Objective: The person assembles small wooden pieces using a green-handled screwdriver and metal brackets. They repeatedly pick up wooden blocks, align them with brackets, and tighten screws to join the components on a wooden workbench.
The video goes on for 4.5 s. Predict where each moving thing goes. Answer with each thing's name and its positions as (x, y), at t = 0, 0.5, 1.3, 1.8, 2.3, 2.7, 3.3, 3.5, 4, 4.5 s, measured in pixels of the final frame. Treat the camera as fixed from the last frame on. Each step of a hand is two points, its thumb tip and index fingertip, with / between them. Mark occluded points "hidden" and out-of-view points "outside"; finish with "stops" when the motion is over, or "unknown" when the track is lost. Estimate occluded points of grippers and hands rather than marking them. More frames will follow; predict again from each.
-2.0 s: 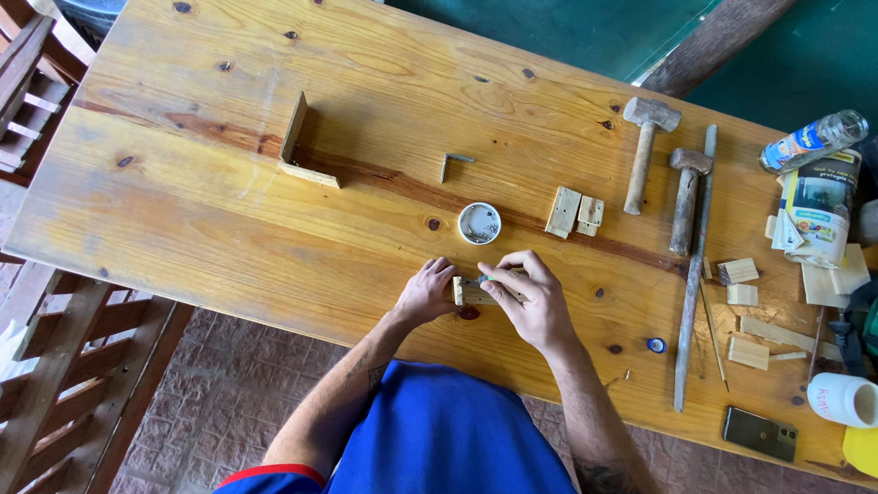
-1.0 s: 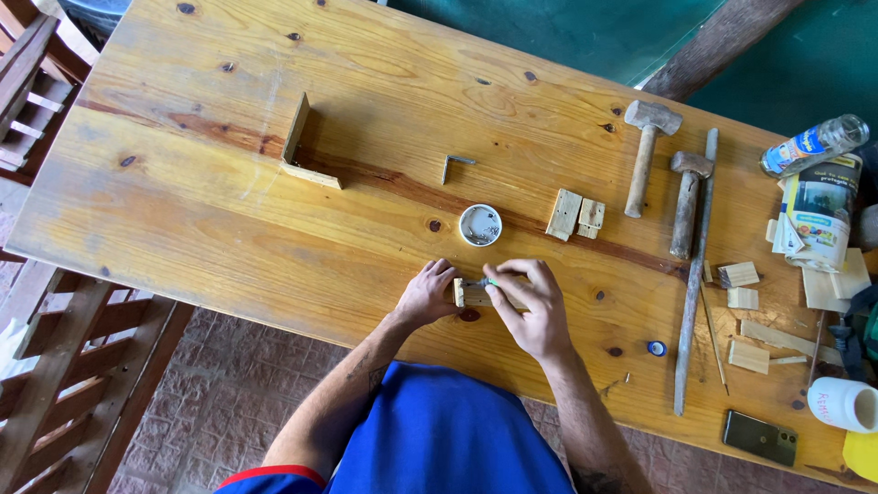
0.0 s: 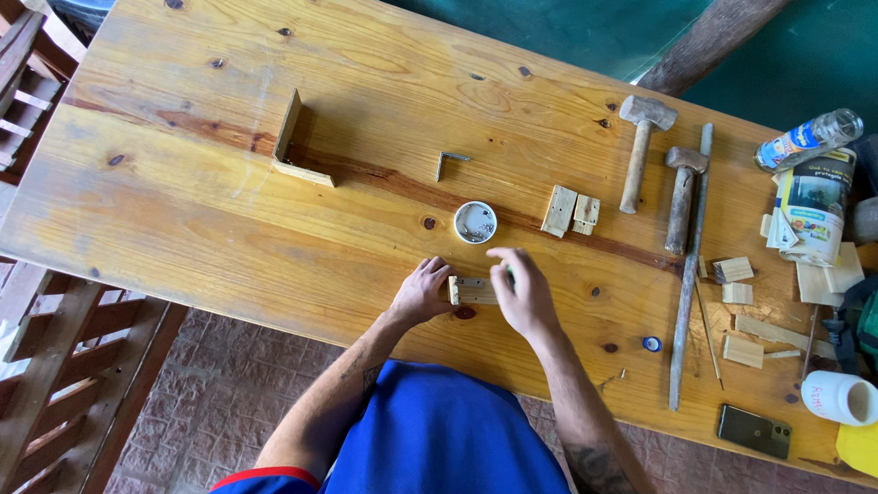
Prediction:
green-handled screwdriver: (509, 277) hidden hidden hidden (498, 299) (506, 293) (518, 284) (523, 280) (512, 282) (504, 286)
long drilled wooden plank: (481, 291) (481, 291) (475, 272) (530, 296) (560, 329) stops
short drilled wooden block: (453, 290) (453, 290) (430, 258) (419, 252) (451, 289) (462, 300) (472, 291) stops
metal L-bracket: (468, 283) (463, 274) (455, 259) (450, 272) (434, 313) (453, 308) (462, 295) stops
left hand: (457, 308)/(458, 276) (460, 311)/(457, 277) (450, 284)/(446, 262) (444, 270)/(441, 251) (455, 303)/(448, 293) (453, 295)/(448, 293) (450, 305)/(457, 284) (457, 305)/(457, 290) stops
right hand: (497, 266)/(488, 253) (461, 286)/(464, 281) (484, 281)/(486, 269) (524, 306)/(535, 290) (485, 309)/(481, 276) (468, 321)/(470, 288) (479, 310)/(486, 277) (507, 275)/(509, 270) (518, 273)/(509, 268) (505, 278)/(498, 274)

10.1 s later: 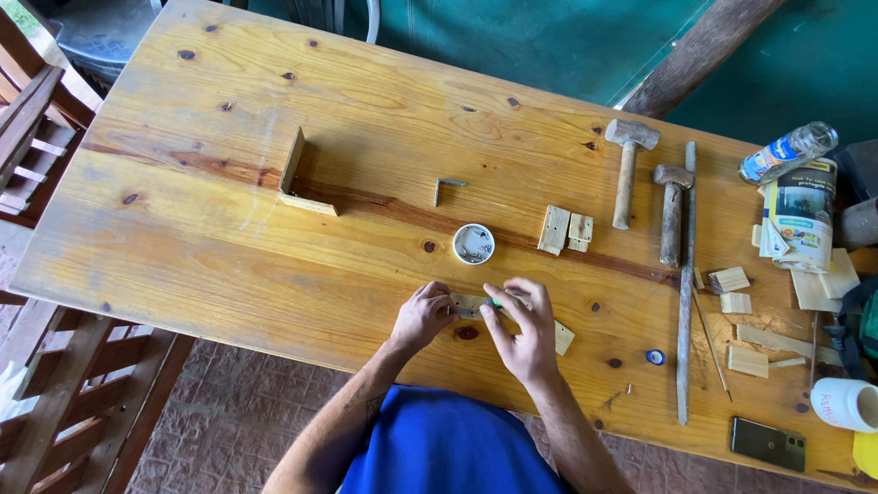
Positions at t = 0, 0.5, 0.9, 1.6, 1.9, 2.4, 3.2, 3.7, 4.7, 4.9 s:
green-handled screwdriver: (490, 303) (512, 287) (480, 315) (516, 242) (495, 282) (489, 289) (477, 305) stops
right hand: (487, 307)/(488, 283) (497, 286)/(501, 270) (466, 311)/(474, 312) (509, 248)/(510, 222) (484, 278)/(485, 265) (475, 286)/(479, 276) (460, 308)/(463, 283) (473, 316)/(468, 283) (474, 314)/(470, 294) (482, 309)/(470, 283)

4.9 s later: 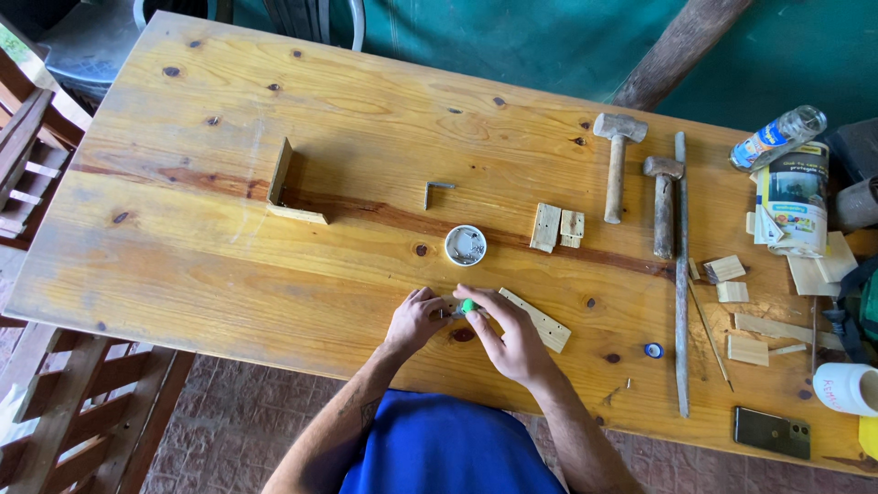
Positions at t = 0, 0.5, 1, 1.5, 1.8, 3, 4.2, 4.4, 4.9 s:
green-handled screwdriver: (464, 307) (461, 309) (458, 311) (465, 310) (473, 296) (493, 268) (531, 313) (534, 315) (582, 352)
long drilled wooden plank: (540, 322) (540, 322) (540, 322) (540, 322) (540, 322) (540, 322) (520, 310) (521, 308) (558, 325)
short drilled wooden block: (453, 305) (451, 305) (450, 304) (454, 304) (456, 304) (469, 307) (513, 304) (514, 302) (548, 307)
metal L-bracket: (447, 313) (446, 313) (444, 314) (449, 313) (448, 312) (449, 325) (431, 300) stops
left hand: (449, 321)/(445, 313) (449, 323)/(444, 314) (449, 320)/(444, 313) (449, 322)/(445, 312) (449, 321)/(443, 312) (447, 312)/(450, 304) (435, 296)/(429, 303) (437, 295)/(428, 302) (435, 298)/(422, 308)
right hand: (470, 312)/(456, 286) (469, 315)/(454, 292) (464, 316)/(457, 298) (472, 311)/(454, 291) (471, 303)/(472, 271) (477, 267)/(480, 259) (524, 329)/(529, 297) (523, 330)/(530, 295) (561, 358)/(579, 334)

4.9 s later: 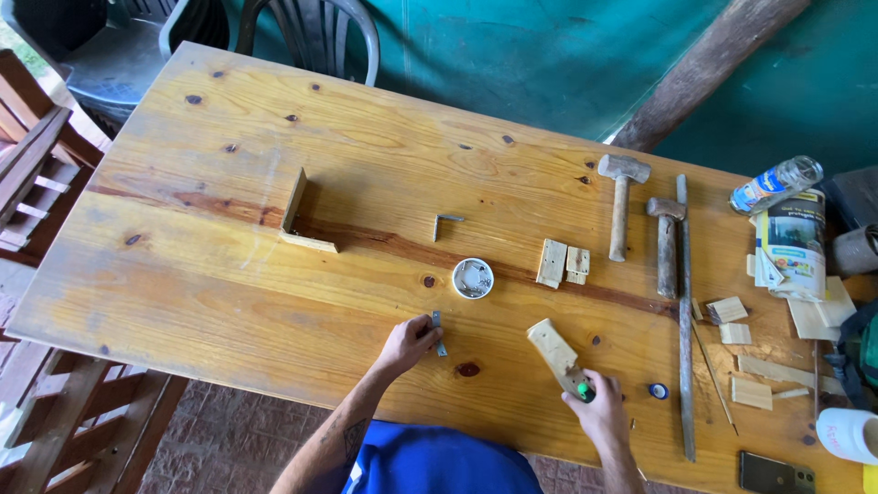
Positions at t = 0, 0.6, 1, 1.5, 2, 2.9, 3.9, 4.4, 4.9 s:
green-handled screwdriver: (584, 391) (602, 381) (603, 340) (593, 327) (580, 316) (534, 304) (564, 334) (539, 365) (536, 367)
long drilled wooden plank: (562, 364) (600, 348) (602, 309) (590, 296) (577, 288) stops
short drilled wooden block: (551, 344) (602, 324) (604, 289) (593, 276) (581, 267) stops
metal L-bracket: (439, 333) (435, 327) (432, 327) (432, 326) (433, 324) (433, 324) (433, 319) (434, 241) (434, 214)
left hand: (440, 332)/(427, 341) (433, 330)/(431, 335) (434, 328)/(434, 329) (433, 327)/(433, 330) (432, 325)/(432, 329) (431, 325)/(430, 327) (432, 316)/(435, 314) (443, 240)/(443, 237) (434, 214)/(427, 205)
right hand: (563, 396)/(582, 372) (582, 372)/(611, 369) (582, 333)/(610, 329) (572, 324)/(599, 317) (560, 315)/(589, 308) (533, 312)/(534, 289) (559, 337)/(567, 317) (527, 368)/(540, 366) (526, 369)/(538, 367)

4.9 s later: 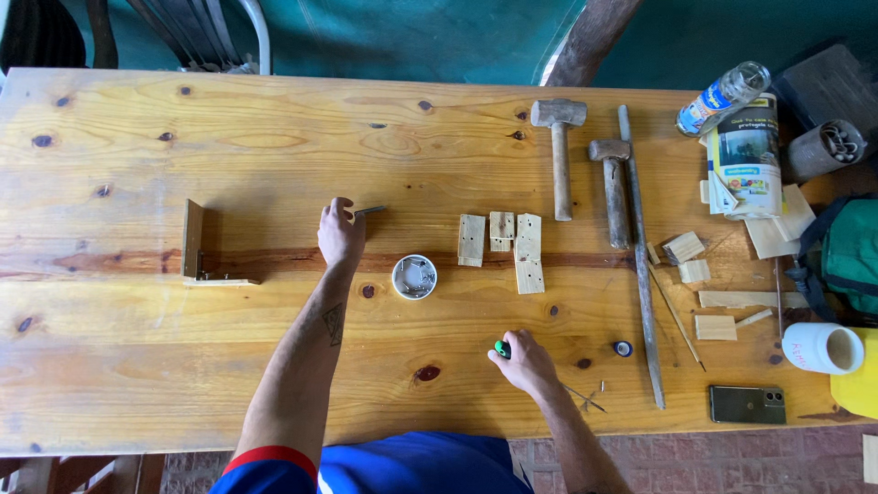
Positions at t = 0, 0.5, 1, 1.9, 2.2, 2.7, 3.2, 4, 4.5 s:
green-handled screwdriver: (502, 349) (502, 345) (503, 343) (469, 378) (464, 369) (468, 345) (466, 352) (489, 338) (460, 350)
L-shaped wooden assembly with bracket: (200, 261) (198, 255) (312, 344) (376, 380) (394, 363) (414, 345) stops
left hand: (359, 214)/(349, 205) (255, 298)/(253, 272) (373, 362)/(375, 354) (370, 370)/(365, 377) (390, 373)/(377, 361) (403, 370)/(399, 332) (409, 364)/(406, 333) stops
right hand: (491, 353)/(505, 347) (492, 351)/(504, 345) (490, 349)/(506, 347) (451, 390)/(452, 374) (447, 381)/(448, 371) (456, 351)/(459, 316) (453, 361)/(456, 329) (463, 339)/(472, 324) (446, 355)/(455, 340)

